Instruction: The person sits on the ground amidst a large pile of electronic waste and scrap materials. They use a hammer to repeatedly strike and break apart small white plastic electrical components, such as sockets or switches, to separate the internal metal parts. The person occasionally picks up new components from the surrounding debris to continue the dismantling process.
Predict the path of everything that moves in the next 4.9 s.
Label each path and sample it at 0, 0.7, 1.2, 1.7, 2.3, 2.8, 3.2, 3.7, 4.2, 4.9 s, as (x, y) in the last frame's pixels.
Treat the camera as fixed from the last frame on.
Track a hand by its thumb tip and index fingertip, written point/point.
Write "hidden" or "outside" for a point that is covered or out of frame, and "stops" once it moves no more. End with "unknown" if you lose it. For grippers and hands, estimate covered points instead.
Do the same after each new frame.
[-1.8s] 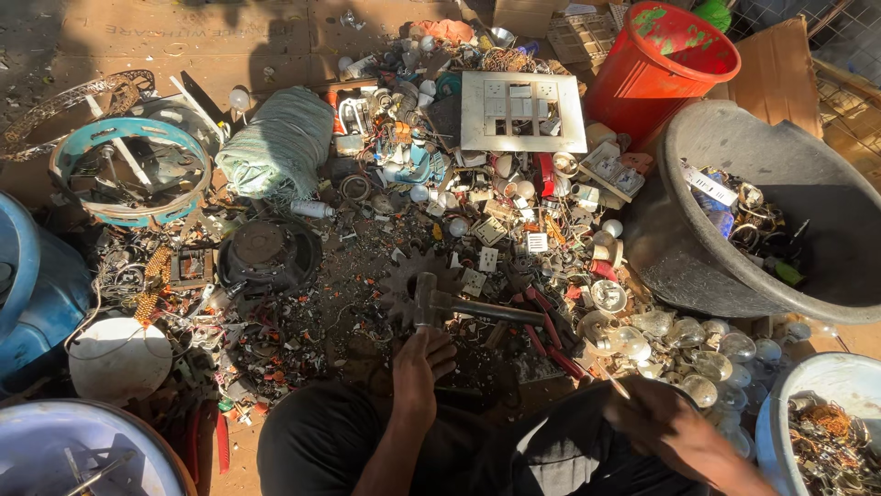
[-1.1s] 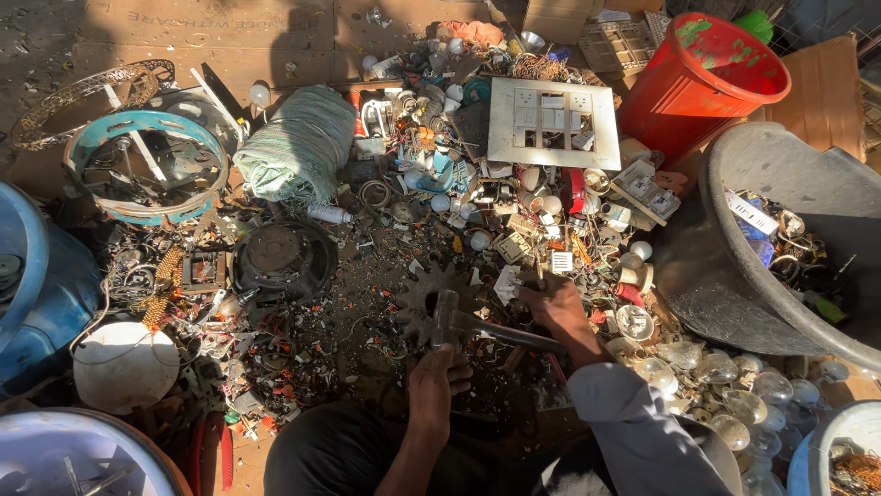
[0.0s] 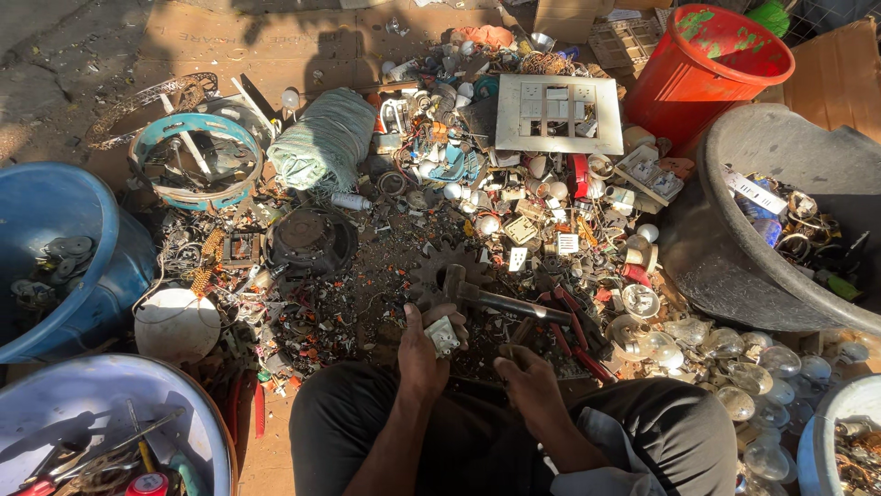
small screwdriver: (512, 351) (473, 363) (479, 367) (476, 364) (482, 367) (483, 371) (482, 377) (480, 372) (482, 377) (486, 378)
white square socket: (440, 336) (450, 338) (462, 344) (462, 347) (463, 351) (466, 355) (467, 361) (465, 361) (467, 363) (472, 364)
left hand: (407, 308)/(453, 308) (422, 306)/(465, 313) (448, 312)/(479, 329) (448, 317)/(477, 334) (452, 323)/(481, 332) (461, 325)/(483, 341) (467, 333)/(479, 346) (463, 334)/(476, 348) (467, 333)/(479, 349) (470, 335)/(482, 351)
right hand: (498, 362)/(499, 350) (477, 371)/(468, 359) (485, 376)/(476, 364) (478, 385)/(474, 363) (485, 375)/(480, 390) (484, 376)/(484, 394) (483, 385)/(486, 388) (489, 399)/(483, 371) (484, 383)/(487, 397) (494, 379)/(498, 401)

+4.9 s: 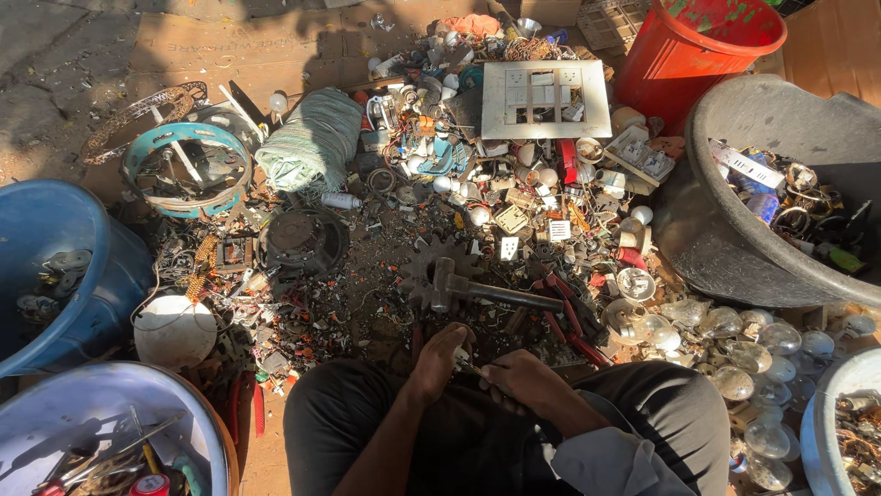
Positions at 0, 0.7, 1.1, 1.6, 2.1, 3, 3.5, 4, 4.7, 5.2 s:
white square socket: (460, 357) (454, 353) (458, 354) (455, 350) (451, 347) (451, 346) (449, 347) stops
left hand: (459, 329)/(472, 343) (452, 321)/(466, 334) (456, 327)/(469, 341) (452, 322)/(465, 332) (449, 323)/(462, 332) (449, 321)/(463, 330) (447, 323)/(464, 330) (445, 322)/(462, 328) (444, 320)/(461, 327) (438, 316)/(457, 323)
right hand: (484, 371)/(489, 392) (474, 382)/(490, 368) (477, 378)/(482, 388) (479, 376)/(485, 392) (481, 374)/(482, 354) (474, 372)/(485, 365) (473, 373)/(486, 362) (472, 366)/(486, 360) (476, 367)/(485, 356) (480, 367)/(482, 349)

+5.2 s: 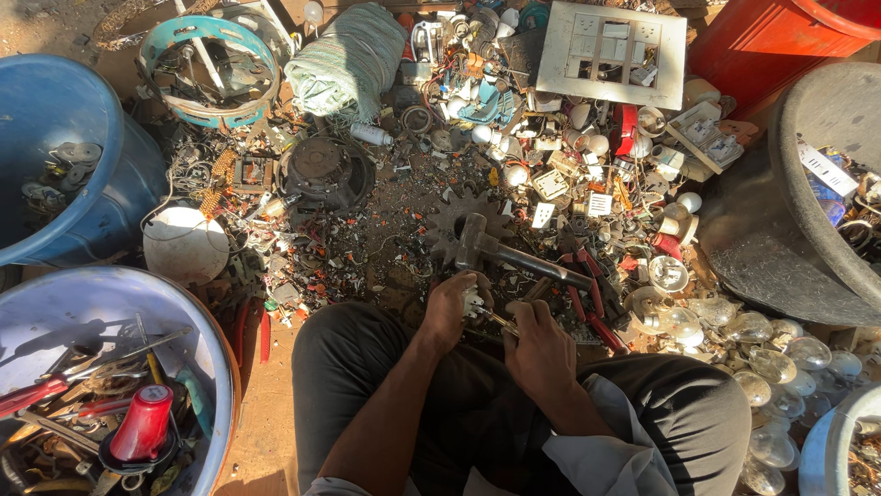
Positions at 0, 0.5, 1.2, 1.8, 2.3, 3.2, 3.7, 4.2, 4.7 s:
small screwdriver: (504, 324) (496, 325) (527, 302) (537, 311) (537, 307) (497, 328) (493, 335) (507, 327) (510, 327)
white square socket: (472, 300) (474, 309) (477, 310) (482, 313) (483, 328) hidden hidden hidden hidden
white socket inner block: hidden hidden (508, 302) (526, 294) (516, 293) (479, 303) (487, 313) (492, 307) (479, 300)
left hand: (468, 274)/(487, 284) (468, 274)/(494, 286) (475, 278)/(494, 286) (480, 287)/(494, 281) (485, 281)/(493, 290) (473, 268)/(485, 286) (482, 285)/(490, 304) (494, 280)/(502, 287) (475, 274)/(490, 285)
right hand: (504, 333)/(510, 316) (473, 332)/(481, 295) (519, 314)/(508, 289) (551, 300)/(523, 286) (525, 306)/(515, 285) (496, 340)/(496, 318) (497, 346)/(498, 327) (515, 340)/(512, 321) (515, 339)/(515, 324)

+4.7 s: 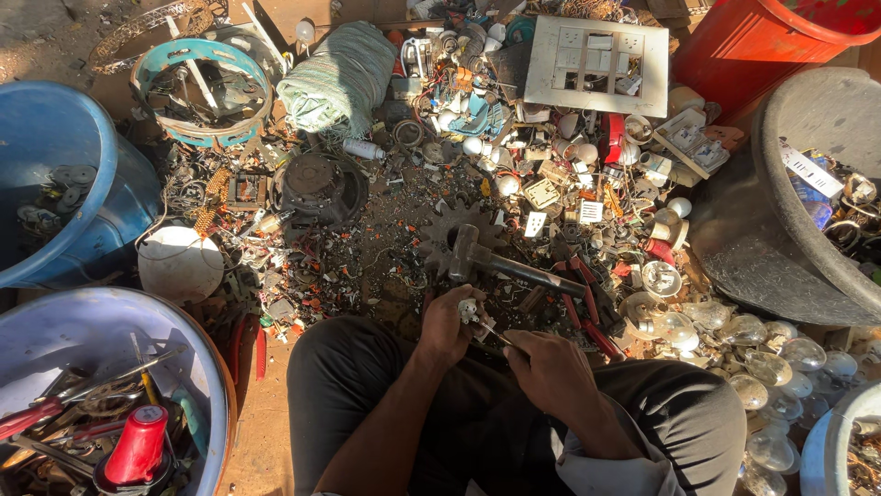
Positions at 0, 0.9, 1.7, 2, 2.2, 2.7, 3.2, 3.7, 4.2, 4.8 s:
small screwdriver: (501, 338) (482, 344) (483, 347) (486, 341) (520, 325) (516, 295) (542, 288) (555, 294) (767, 481) (592, 345)
white socket inner block: (471, 311) (475, 323) (481, 321) (477, 323) (471, 307) (497, 310) (512, 303) (522, 303) outside (555, 370)
left hand: (466, 286)/(480, 296) (463, 291)/(477, 300) (469, 295)/(479, 312) (463, 290)/(475, 299) (459, 281)/(473, 290) (475, 292)/(489, 298) (453, 294)/(463, 293) (439, 277)/(458, 286) (493, 317)/(488, 315) (485, 317)/(482, 320)
right hand: (506, 350)/(506, 335) (484, 354)/(488, 338) (482, 353)/(483, 336) (489, 350)/(488, 334) (509, 336)/(516, 318) (501, 307)/(503, 300) (529, 302)/(527, 292) (540, 299)/(538, 293) outside/(755, 476) (581, 375)/(575, 361)

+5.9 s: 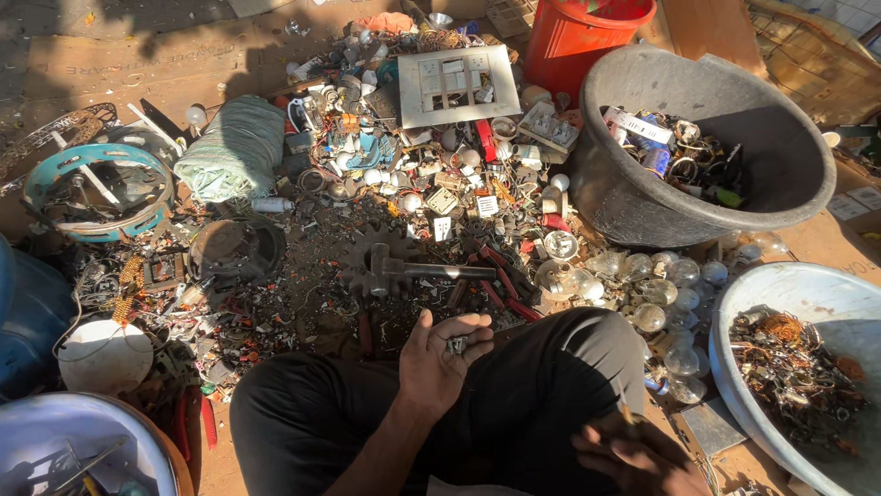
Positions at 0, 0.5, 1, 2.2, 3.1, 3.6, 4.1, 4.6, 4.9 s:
small screwdriver: (624, 408) (530, 362) (783, 344) (409, 343) (413, 351) stops
white square socket: (442, 229) (442, 229) (442, 229) (397, 319) (388, 333) (390, 333) (399, 335) stops
bunch of small metal contacts: (457, 344) (511, 358) hidden hidden hidden hidden hidden hidden hidden
left hand: (424, 311)/(476, 320) (386, 293)/(434, 282) (375, 300)/(386, 301) (369, 292)/(396, 281) (372, 297)/(400, 306) (374, 297)/(403, 306) (387, 300)/(417, 317) (388, 304)/(417, 323) (388, 306)/(414, 324)
right hand: (628, 428)/(618, 404) (532, 353)/(515, 341) (779, 346)/(782, 342) (395, 349)/(400, 336) (419, 360)/(415, 349) (417, 358)/(416, 348) (423, 360)/(414, 357) (419, 362)/(418, 368) (418, 367)/(420, 350)

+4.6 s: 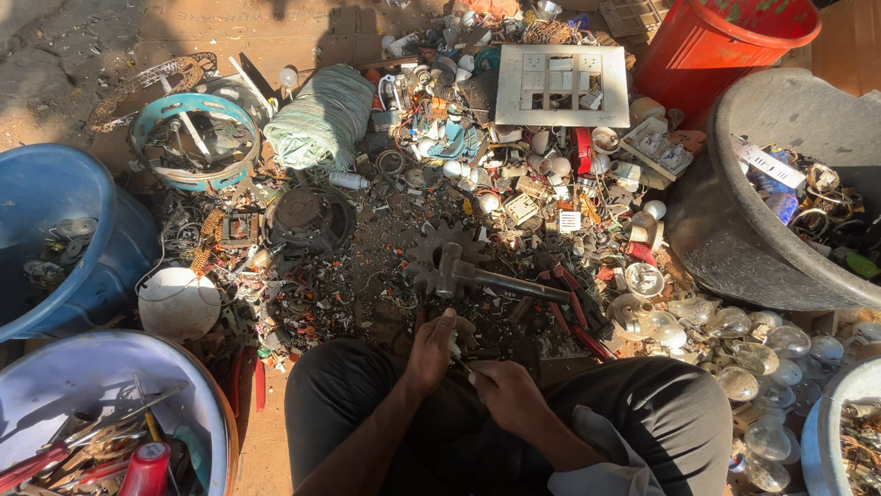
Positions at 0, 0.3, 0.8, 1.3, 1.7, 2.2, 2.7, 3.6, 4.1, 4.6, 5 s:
left hand: (445, 309)/(471, 332) (443, 310)/(467, 332) (443, 310)/(467, 334) (425, 301)/(456, 316) (427, 301)/(460, 317) (453, 311)/(477, 333) (459, 319)/(479, 343) (457, 316)/(479, 346) (461, 326)/(477, 353) (446, 319)/(466, 344) (460, 320)/(479, 346)
right hand: (471, 374)/(467, 380) (469, 380)/(471, 361) (473, 384)/(465, 356) (474, 367)/(470, 365) (466, 371)/(465, 362) (473, 377)/(470, 372) (471, 384)/(474, 371) (475, 373)/(468, 389) (464, 378)/(471, 390) (469, 380)/(467, 353) (477, 371)/(477, 389)

